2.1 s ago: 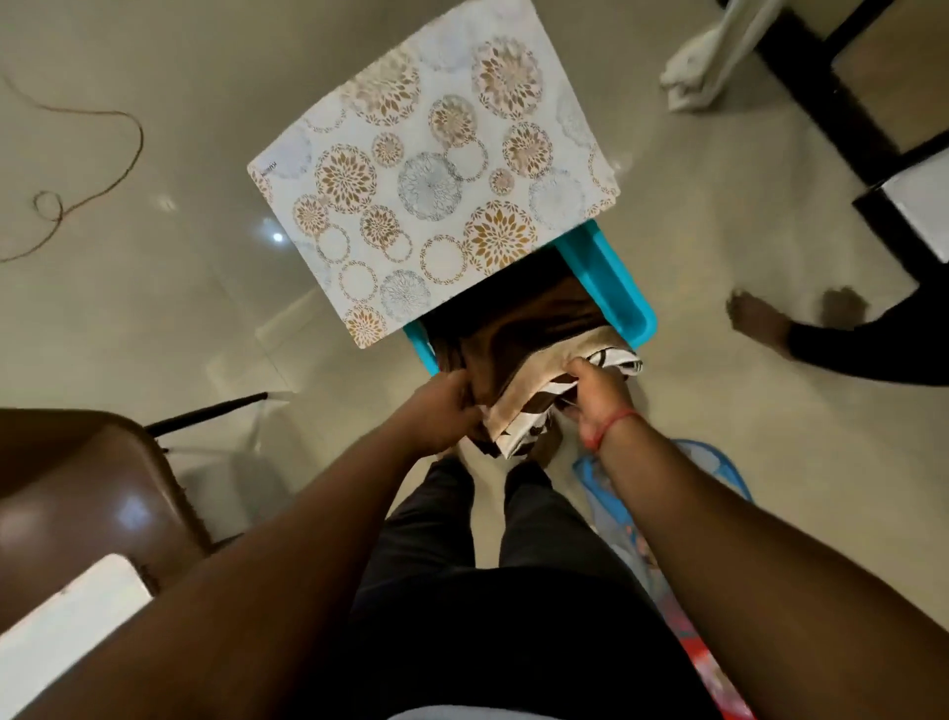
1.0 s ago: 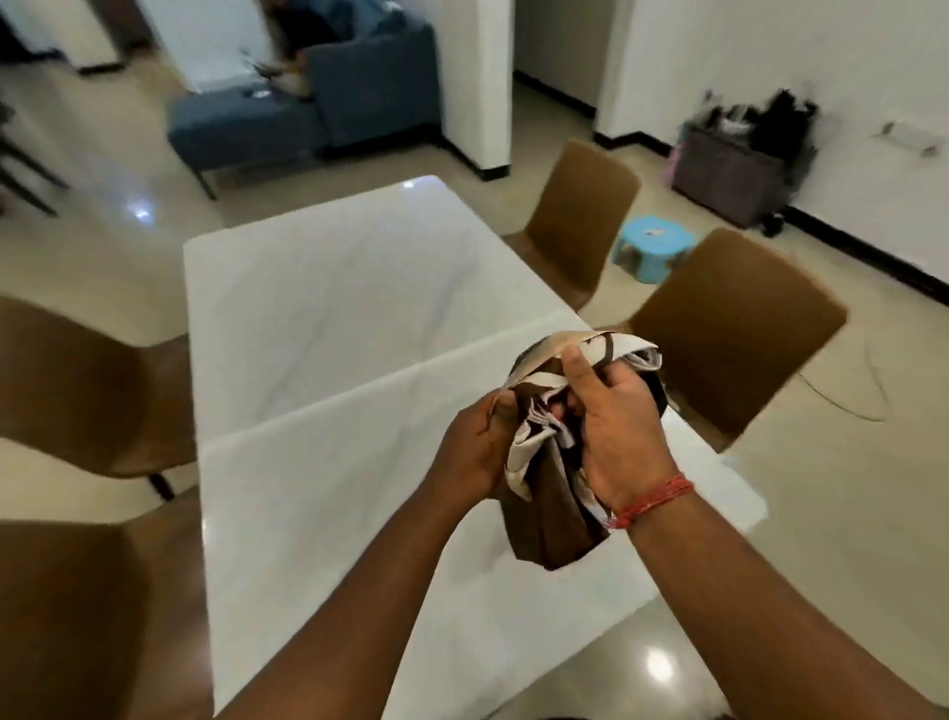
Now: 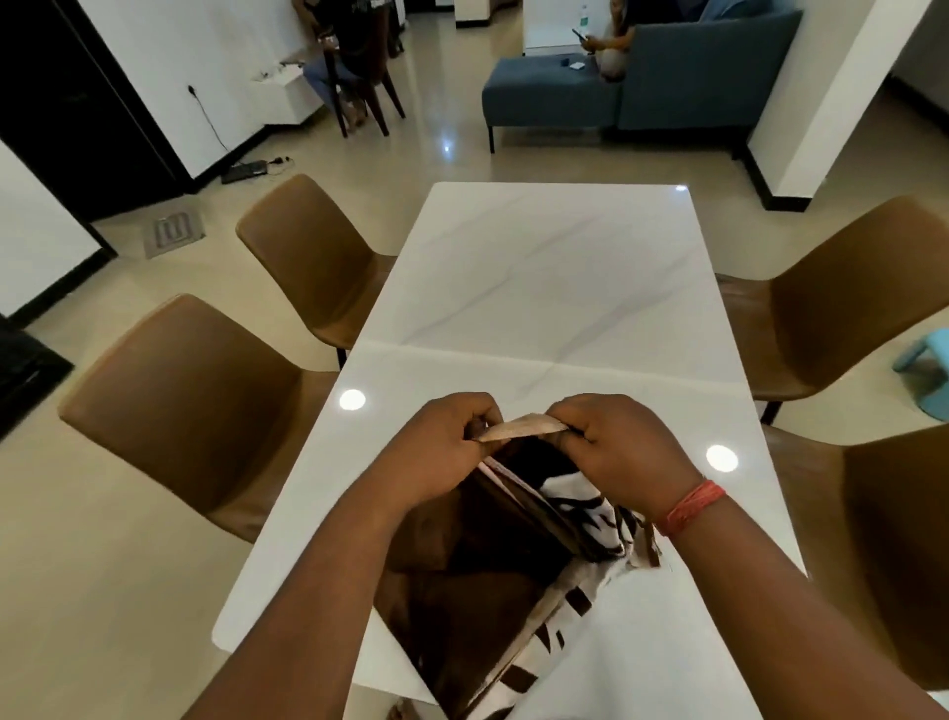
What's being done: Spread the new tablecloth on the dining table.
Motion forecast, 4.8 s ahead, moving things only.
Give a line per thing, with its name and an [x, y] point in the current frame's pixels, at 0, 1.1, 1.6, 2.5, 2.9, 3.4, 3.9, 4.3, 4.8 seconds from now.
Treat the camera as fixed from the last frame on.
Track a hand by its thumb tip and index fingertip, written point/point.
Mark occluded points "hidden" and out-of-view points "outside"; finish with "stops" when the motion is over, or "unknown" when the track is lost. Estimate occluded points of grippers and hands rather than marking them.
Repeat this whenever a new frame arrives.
brown and white leaf-patterned tablecloth: [497, 564] [468, 506] [483, 488] [486, 495] [503, 498] [504, 472] [489, 483] [502, 494] [483, 481]
left hand: [500, 434]/[501, 437] [505, 383]/[509, 321] [357, 327]/[380, 299] [430, 391]/[437, 414] [453, 440]/[449, 430] [430, 360]/[406, 323] [439, 546]/[443, 486] [416, 509]/[409, 472] [467, 419]/[476, 438]
right hand: [544, 429]/[555, 450] [528, 283]/[539, 322] [662, 354]/[657, 364] [553, 310]/[525, 309] [654, 322]/[616, 323] [588, 214]/[628, 182] [495, 535]/[482, 520] [610, 344]/[650, 315] [471, 508]/[500, 456]

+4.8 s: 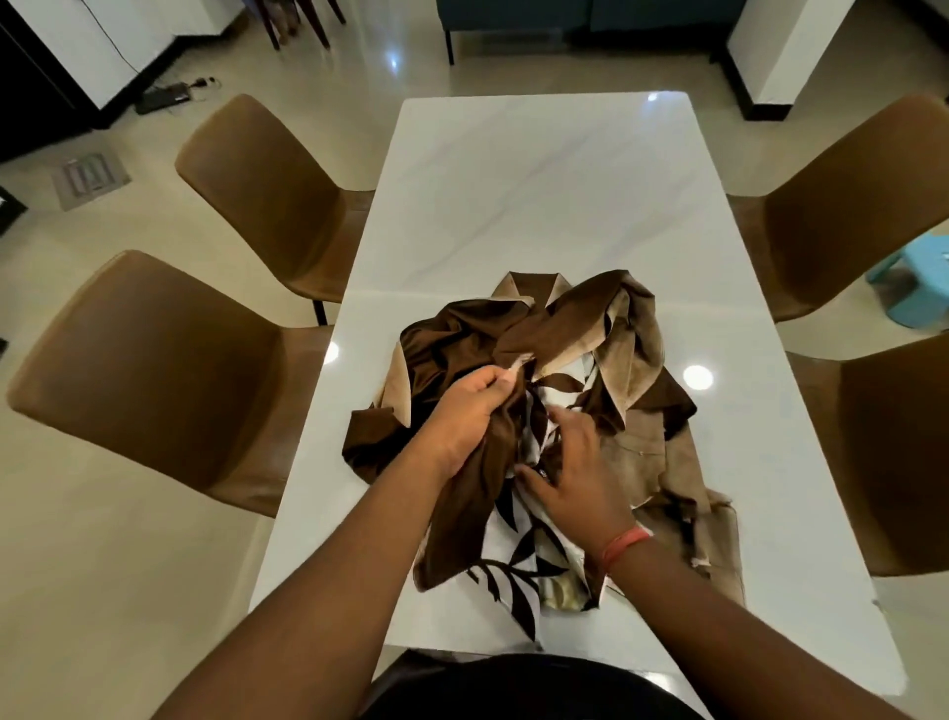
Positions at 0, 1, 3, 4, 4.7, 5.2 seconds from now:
brown and white leaf-patterned tablecloth: [534, 438] [543, 456] [530, 472] [477, 488] [477, 474] [566, 44]
left hand: [510, 373]/[524, 393] [481, 370]/[486, 372] [490, 410]/[494, 413] [399, 439]/[379, 446] [462, 455]/[460, 436] [494, 209]/[468, 202]
right hand: [521, 466]/[544, 409] [676, 292]/[668, 294] [615, 371]/[625, 316] [698, 381]/[690, 377] [527, 452]/[535, 438] [588, 145]/[627, 78]

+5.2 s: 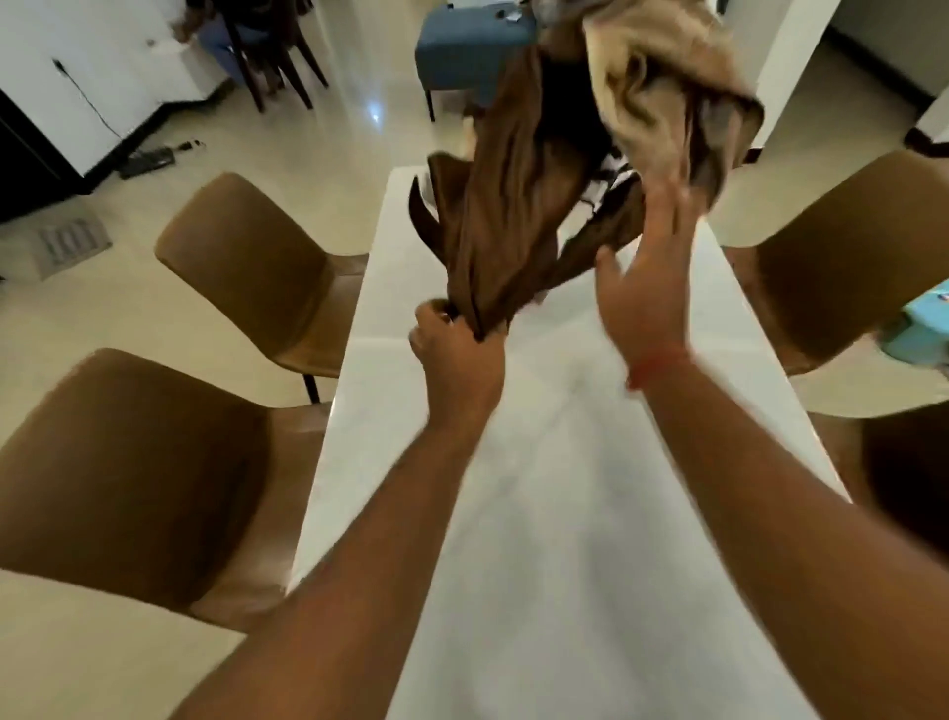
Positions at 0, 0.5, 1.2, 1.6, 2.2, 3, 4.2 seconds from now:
brown and white leaf-patterned tablecloth: [578, 156] [493, 397] [497, 543] [608, 533] [608, 615] [553, 516] [524, 544]
left hand: [505, 324]/[475, 315] [539, 477]/[529, 478] [362, 392]/[356, 369] [676, 488]/[570, 383] [633, 430]/[612, 453] [113, 378]/[178, 398] [468, 430]/[487, 430]
right hand: [607, 257]/[646, 188] [491, 527]/[523, 464] [559, 573]/[569, 519] [717, 503]/[701, 514] [611, 558]/[604, 466] [844, 383]/[839, 355] [544, 558]/[538, 468]

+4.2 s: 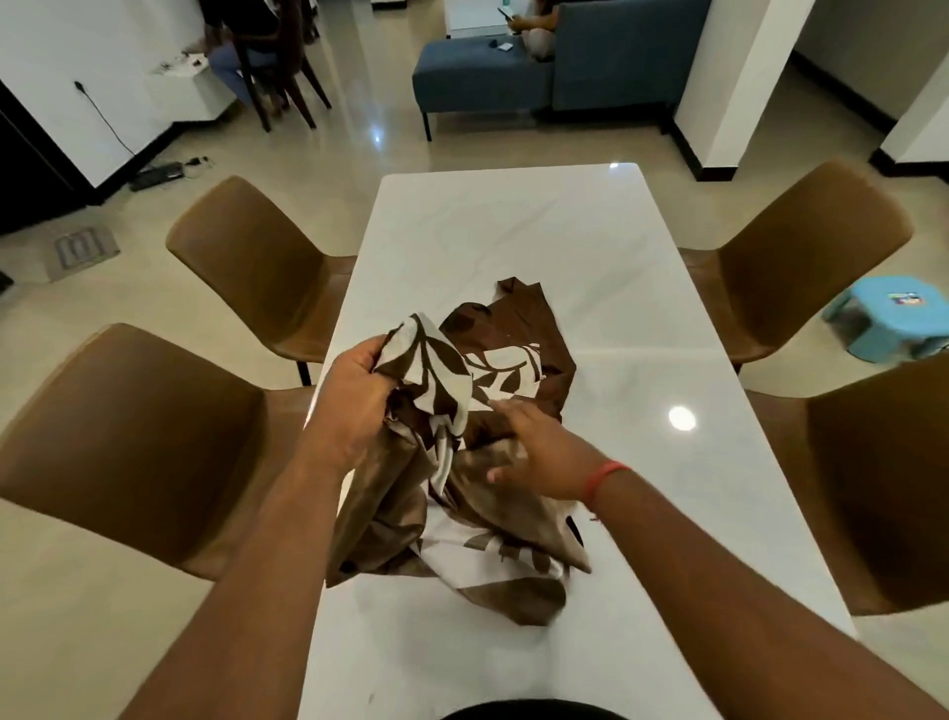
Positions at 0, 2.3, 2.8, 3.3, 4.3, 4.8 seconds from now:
brown and white leaf-patterned tablecloth: [467, 445] [521, 131] [505, 379] [486, 467] [491, 476] [478, 470]
left hand: [415, 337]/[432, 340] [334, 265]/[318, 230] unknown
right hand: [489, 469]/[489, 402] [672, 161]/[673, 177] [642, 453]/[654, 462] [649, 597]/[665, 582] [598, 636]/[602, 586] [611, 627]/[617, 577]

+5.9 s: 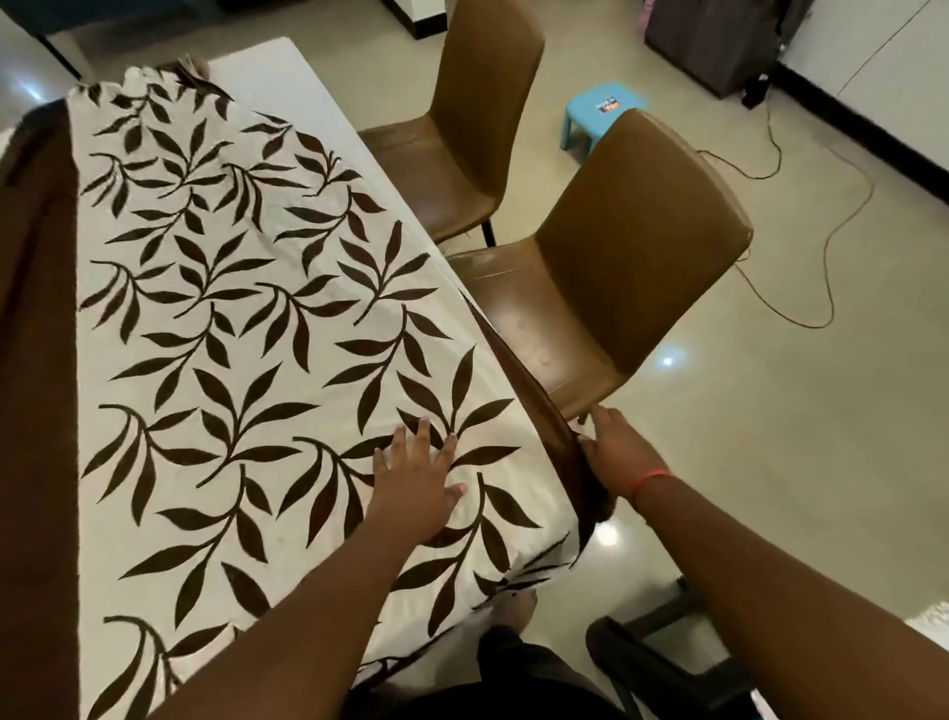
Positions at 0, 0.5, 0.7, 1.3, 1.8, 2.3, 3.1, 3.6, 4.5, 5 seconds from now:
brown and white leaf-patterned tablecloth: [252, 364] [264, 369] [283, 391] [173, 474] [141, 477] [96, 96] stops
left hand: [463, 480]/[450, 429] [449, 483]/[441, 434] [349, 510]/[320, 470] outside/[35, 716] outside outside outside outside outside outside
right hand: [580, 438]/[586, 420] [612, 425]/[613, 408] [524, 448]/[519, 420] [295, 646]/[291, 584] [227, 636]/[244, 590] outside outside outside outside outside

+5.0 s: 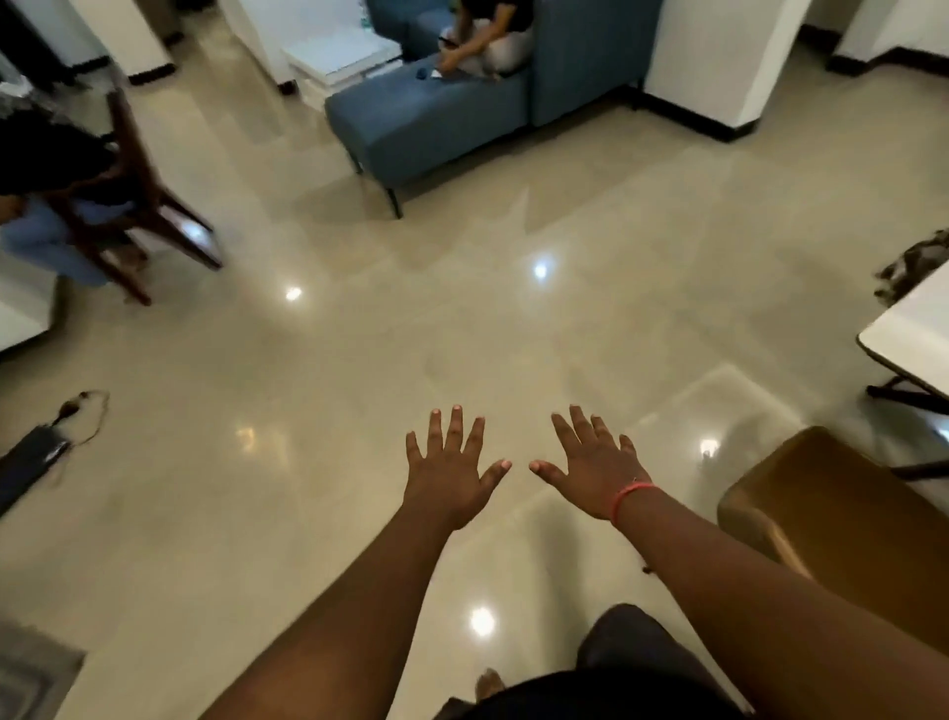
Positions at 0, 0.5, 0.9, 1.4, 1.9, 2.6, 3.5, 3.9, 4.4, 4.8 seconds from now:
brown and white leaf-patterned tablecloth: [916, 267] [916, 267] [916, 267] [916, 267] outside outside outside outside outside outside
left hand: [505, 458]/[480, 411] [596, 275]/[581, 254] [702, 198]/[701, 185] [890, 184]/[895, 181] outside outside outside outside outside outside
right hand: [534, 457]/[558, 408] [615, 287]/[638, 275] [721, 207]/[756, 212] [918, 215]/outside outside outside outside outside outside outside

